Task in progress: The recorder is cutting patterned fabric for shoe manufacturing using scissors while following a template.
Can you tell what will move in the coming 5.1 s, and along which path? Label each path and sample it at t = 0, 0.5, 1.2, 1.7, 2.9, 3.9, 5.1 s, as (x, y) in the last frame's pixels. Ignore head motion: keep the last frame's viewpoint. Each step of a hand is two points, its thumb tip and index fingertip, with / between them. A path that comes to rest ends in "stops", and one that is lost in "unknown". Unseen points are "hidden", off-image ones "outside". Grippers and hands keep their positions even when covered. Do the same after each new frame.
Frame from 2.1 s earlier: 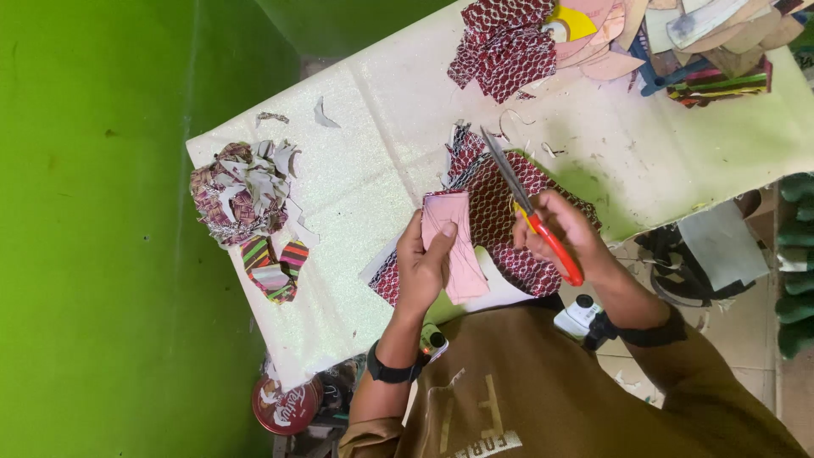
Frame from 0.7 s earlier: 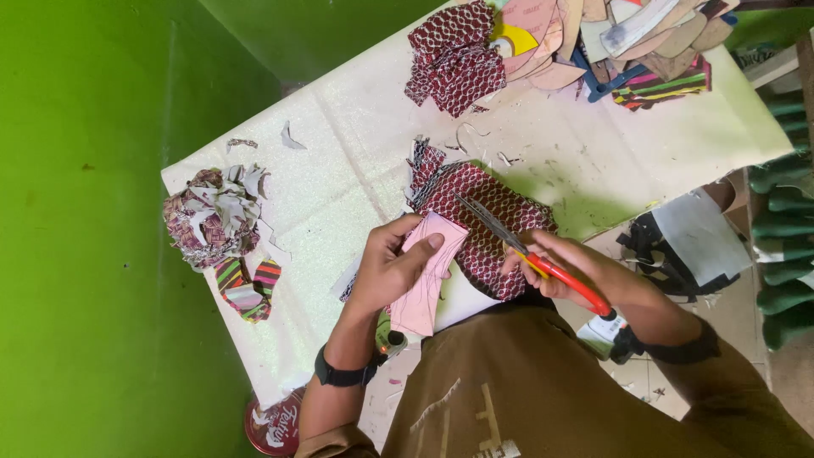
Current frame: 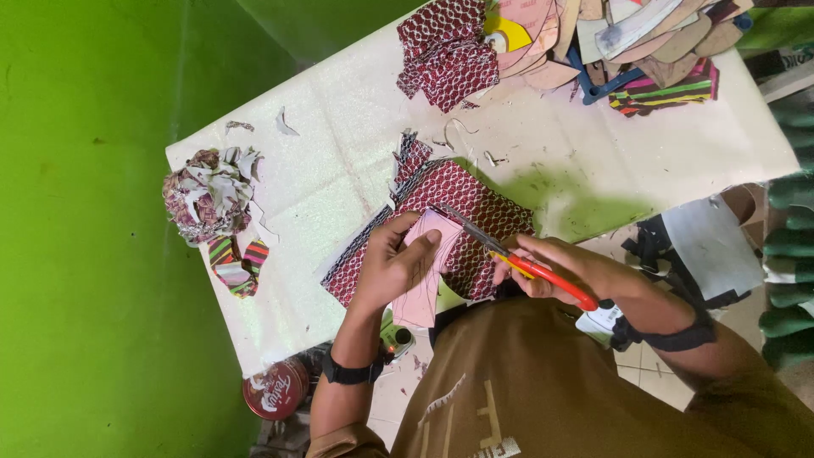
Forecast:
scissors with red and yellow handles: (504, 254) (515, 255) (520, 257) (520, 256) (488, 251) (471, 250) (463, 249)
pink template with patterned fabric piece: (424, 267) (436, 268) (439, 269) (434, 272) (411, 276) (400, 275) (391, 275)
left hand: (434, 233)/(437, 238) (443, 236)/(447, 237) (446, 236)/(449, 239) (444, 238)/(446, 245) (425, 242)/(427, 251) (416, 243)/(419, 247) (408, 241)/(415, 240)
right hand: (524, 239)/(502, 280) (531, 245)/(511, 280) (532, 293)/(532, 281) (532, 304)/(540, 273) (499, 290)/(507, 259) (497, 299)/(483, 260) (487, 301)/(486, 259)

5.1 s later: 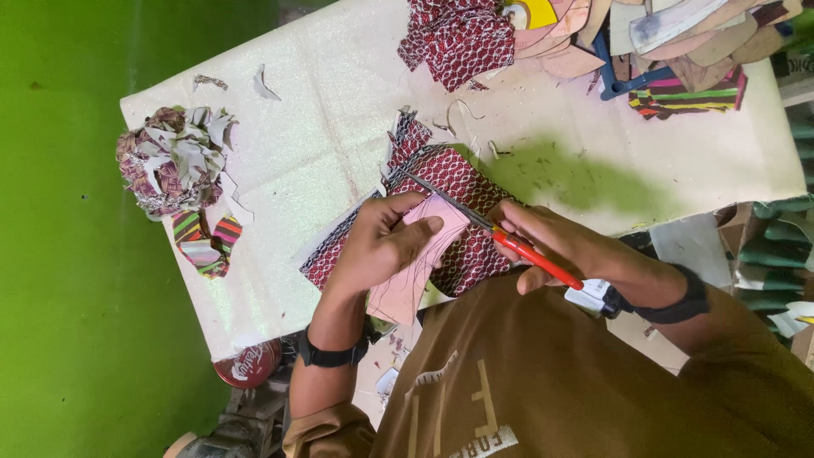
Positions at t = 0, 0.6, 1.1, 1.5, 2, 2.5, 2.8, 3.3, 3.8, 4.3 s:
scissors with red and yellow handles: (495, 230) (471, 221) (454, 174) (476, 176) (481, 178) (442, 199) (445, 200) (449, 193) (441, 190) (469, 217)
pink template with patterned fabric piece: (415, 258) (392, 255) (392, 261) (406, 241) (383, 210) (366, 200) (372, 199) (376, 192) (373, 186) (350, 189)
left hand: (436, 220)/(443, 220) (415, 218)/(415, 230) (419, 231)/(426, 227) (408, 246)/(411, 230) (351, 215)/(346, 208) (358, 214)/(344, 193) (369, 212)/(357, 202) (380, 207)/(367, 187) (394, 210)/(375, 188) (374, 210)/(351, 189)
right hand: (526, 291)/(515, 241) (491, 281)/(478, 228) (427, 222)/(441, 182) (441, 215)/(456, 172) (436, 213)/(459, 172) (413, 226)/(431, 198) (415, 226)/(435, 198) (420, 220)/(440, 200) (417, 216)/(436, 198) (461, 249)/(458, 218)

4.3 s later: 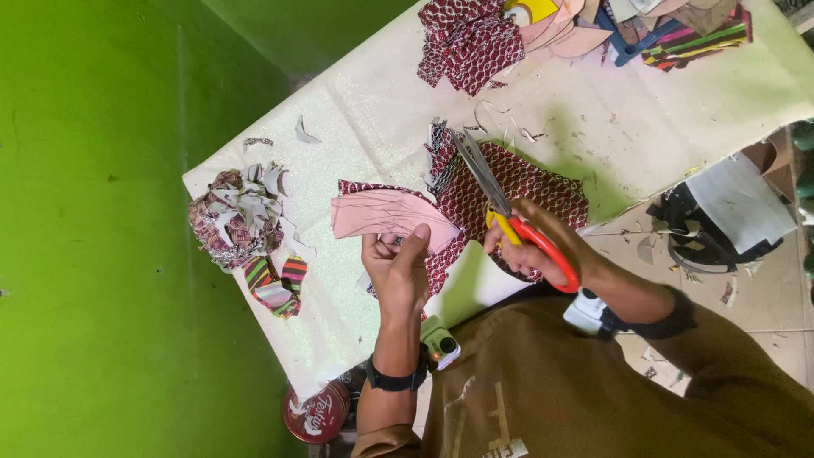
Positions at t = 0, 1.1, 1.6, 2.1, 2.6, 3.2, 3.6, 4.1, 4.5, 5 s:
scissors with red and yellow handles: (511, 219) (508, 249) stops
left hand: (421, 229)/(396, 213) (427, 221)/(401, 204) (428, 223)/(405, 206) (430, 223)/(407, 210) (430, 223)/(407, 210) (430, 223)/(412, 214) (432, 224)/(415, 213) (431, 222)/(412, 213) (433, 225)/(418, 224) (435, 223)/(419, 219)
right hand: (510, 250)/(500, 222) (520, 274)/(505, 264) (510, 290)/(504, 260) (511, 285)/(505, 266) (507, 297)/(520, 267) (523, 299)/(516, 264) (540, 310)/(506, 268) (521, 306)/(515, 259) (518, 305)/(514, 257) (512, 305)/(513, 251)

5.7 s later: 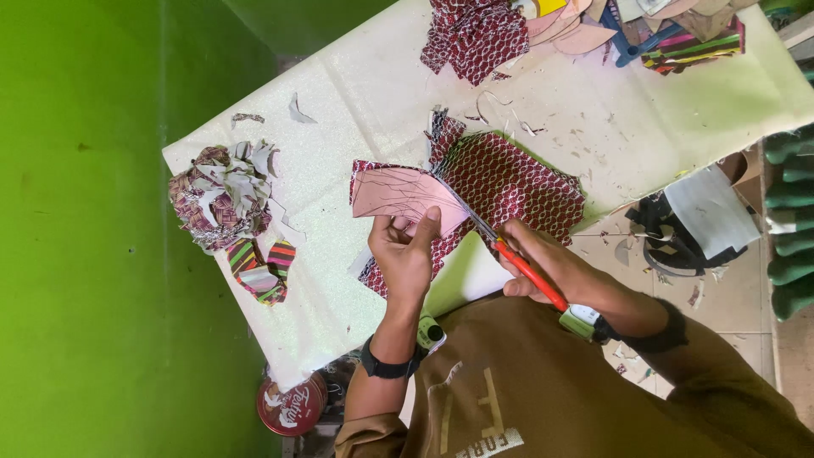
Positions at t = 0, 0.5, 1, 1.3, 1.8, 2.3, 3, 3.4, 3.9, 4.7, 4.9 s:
scissors with red and yellow handles: (496, 242) (494, 240) (492, 241) (491, 242) (488, 239) (488, 233) (495, 226) (501, 195) (486, 210) (489, 241) (489, 240)
pink template with patterned fabric piece: (410, 195) (411, 195) (412, 196) (414, 200) (415, 203) (417, 200) (424, 202) (434, 203) (433, 212) (438, 236) (443, 238)
left hand: (432, 213)/(417, 215) (435, 212)/(421, 216) (435, 214)/(420, 218) (436, 219)/(425, 219) (437, 222)/(422, 218) (438, 220)/(422, 226) (447, 223)/(435, 212) (456, 225)/(443, 217) (421, 210)/(426, 210) (424, 224)/(428, 219) (431, 225)/(435, 220)
right hand: (501, 297)/(506, 250) (500, 295)/(505, 254) (504, 297)/(507, 255) (499, 296)/(503, 252) (498, 300)/(494, 243) (496, 295)/(494, 239) (504, 280)/(498, 233) (476, 234)/(488, 201) (472, 242)/(487, 219) (499, 289)/(485, 238) (496, 286)/(484, 239)

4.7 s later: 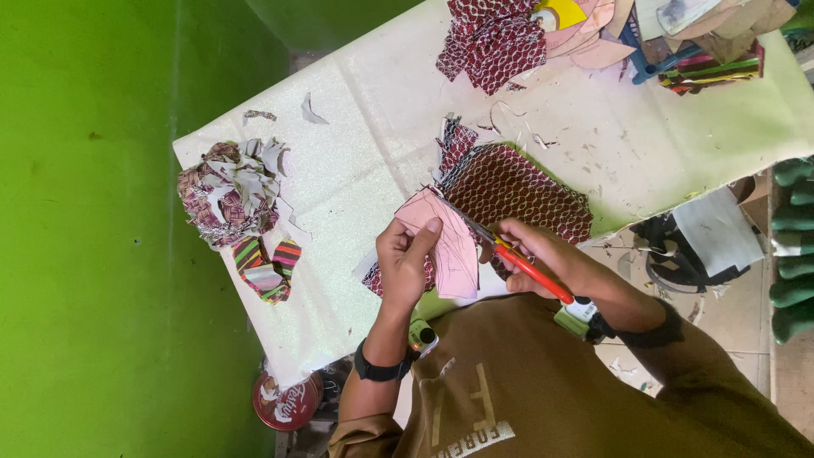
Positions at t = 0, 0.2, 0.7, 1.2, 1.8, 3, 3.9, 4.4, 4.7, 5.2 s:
pink template with patterned fabric piece: (446, 237) (452, 238) (452, 242) (450, 246) (448, 253) (450, 255) (447, 258) stops
right hand: (504, 292)/(493, 241) (502, 289)/(491, 242) (495, 294)/(493, 254) (495, 286)/(504, 258) (497, 298)/(498, 256) (509, 304)/(496, 250) (511, 303)/(485, 247) (504, 301)/(491, 250) (500, 296)/(491, 250) (516, 297)/(484, 256)

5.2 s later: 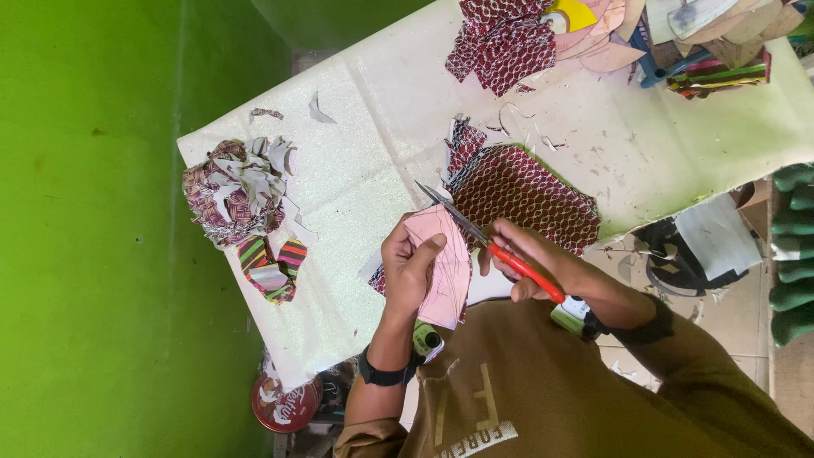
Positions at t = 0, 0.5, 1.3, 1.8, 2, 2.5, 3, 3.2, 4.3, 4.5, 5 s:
scissors with red and yellow handles: (490, 246) (489, 246) (488, 244) (490, 243) (493, 237) (502, 201) (511, 181) (502, 149) (479, 198) (485, 197) hidden
pink template with patterned fabric piece: (445, 262) (445, 263) (446, 263) (447, 261) (445, 256) (419, 242) (394, 263) (396, 278) (440, 238) (452, 242) (502, 205)
left hand: (440, 238)/(440, 222) (441, 239)/(440, 224) (441, 239)/(442, 224) (441, 238)/(441, 221) (437, 232)/(436, 215) (404, 224)/(401, 215) (377, 250)/(370, 238) (378, 266)/(372, 254) (423, 232)/(412, 228) (437, 234)/(397, 218) (484, 201)/(451, 171)
right hand: (522, 300)/(488, 258) (515, 299)/(490, 252) (511, 304)/(492, 255) (506, 298)/(490, 245) (499, 291)/(492, 241) (499, 219)/(517, 203) (512, 198)/(519, 175) (502, 167)/(514, 145) (494, 211)/(484, 186) (499, 204)/(494, 184) (532, 195)/(522, 173)

